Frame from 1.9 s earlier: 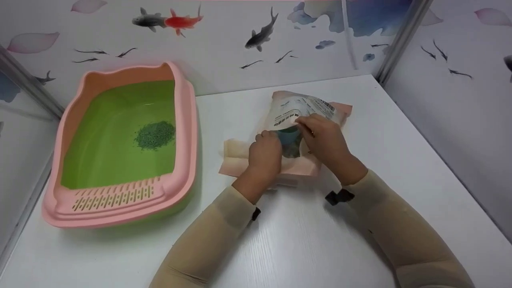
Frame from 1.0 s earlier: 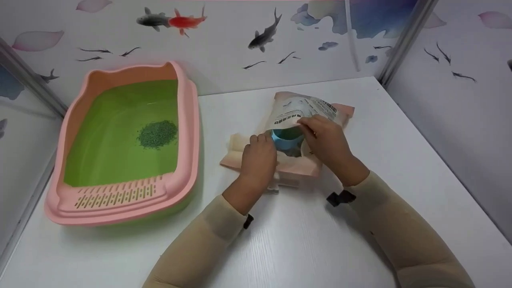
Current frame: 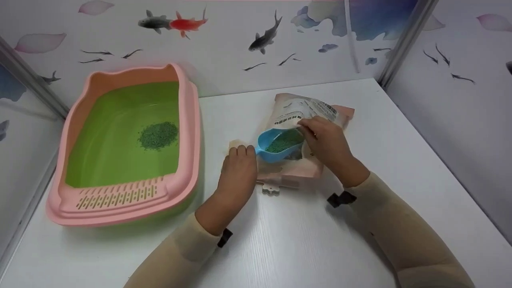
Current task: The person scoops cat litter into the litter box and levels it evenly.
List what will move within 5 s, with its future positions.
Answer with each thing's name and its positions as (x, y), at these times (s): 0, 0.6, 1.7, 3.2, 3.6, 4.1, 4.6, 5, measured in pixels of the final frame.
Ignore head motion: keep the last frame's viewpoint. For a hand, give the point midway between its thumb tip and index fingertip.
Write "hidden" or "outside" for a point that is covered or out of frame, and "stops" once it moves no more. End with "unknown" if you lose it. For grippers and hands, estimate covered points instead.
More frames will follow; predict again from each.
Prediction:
blue plastic scoop: (271, 146) (257, 152) (235, 138) (162, 118) (149, 119) (140, 124) (128, 124) (127, 122)
left hand: (252, 160) (238, 165) (217, 154) (151, 140) (140, 140) (130, 144) (118, 144) (118, 140)
right hand: (302, 127) (303, 128) (304, 136) stops

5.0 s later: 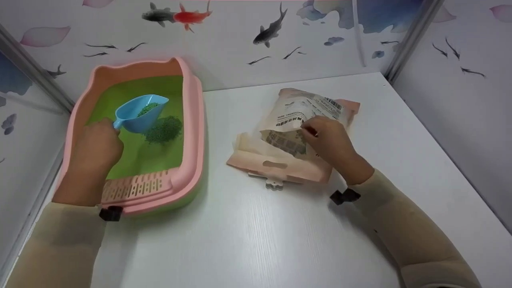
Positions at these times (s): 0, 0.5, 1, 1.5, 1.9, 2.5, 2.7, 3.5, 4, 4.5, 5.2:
blue plastic scoop: (132, 117) (134, 115) (139, 113) (140, 117) (142, 118) (141, 118) (141, 118) (143, 114) (141, 110) (141, 105) (137, 102)
left hand: (124, 134) (123, 132) (129, 126) (130, 127) (132, 126) (129, 123) (132, 121) (133, 117) (131, 116) (130, 113) (126, 114)

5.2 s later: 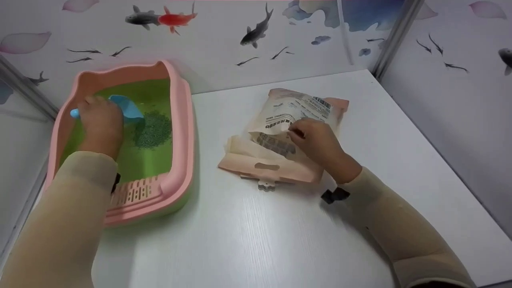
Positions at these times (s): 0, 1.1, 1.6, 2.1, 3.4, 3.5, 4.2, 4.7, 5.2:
blue plastic scoop: (124, 108) (124, 100) (136, 95) (158, 100) (227, 138) (230, 141) (242, 150) (250, 154) (255, 152)
left hand: (112, 120) (109, 115) (116, 113) (139, 124) (207, 153) (209, 154) (220, 163) (228, 166) (236, 162)

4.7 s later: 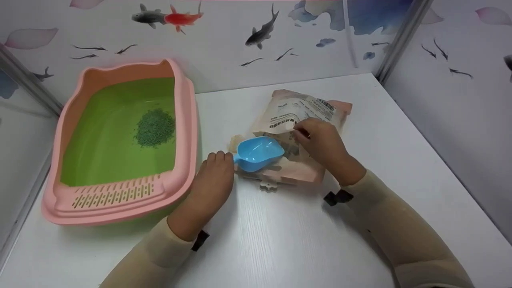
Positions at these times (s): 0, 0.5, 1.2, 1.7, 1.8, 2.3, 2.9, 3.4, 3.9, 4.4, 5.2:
blue plastic scoop: (253, 155) (258, 153) (271, 155) (278, 152) (279, 151) (285, 146) (290, 143) (293, 138) (294, 132) (294, 130) (296, 137)
left hand: (231, 166) (238, 162) (257, 160) (266, 157) (268, 157) (277, 153) (285, 148) (288, 144) (290, 145) (293, 144) (294, 144)

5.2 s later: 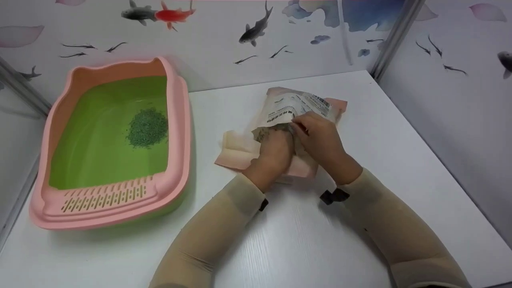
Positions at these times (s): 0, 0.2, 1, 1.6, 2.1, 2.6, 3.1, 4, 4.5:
blue plastic scoop: (291, 135) (292, 137) (291, 138) (289, 137) (284, 136) (277, 136) (271, 138) (263, 141) (260, 143)
left hand: (289, 142) (290, 145) (288, 145) (283, 139) (275, 140) (269, 142) (257, 147) (245, 155) (242, 158)

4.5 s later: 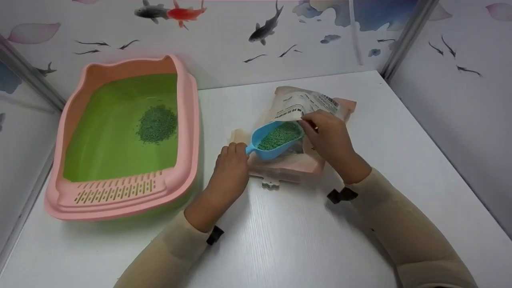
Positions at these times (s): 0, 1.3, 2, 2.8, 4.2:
blue plastic scoop: (268, 142) (258, 138) (239, 120) (215, 107) (152, 83)
left hand: (250, 156) (235, 154) (220, 138) (199, 127) (139, 105)

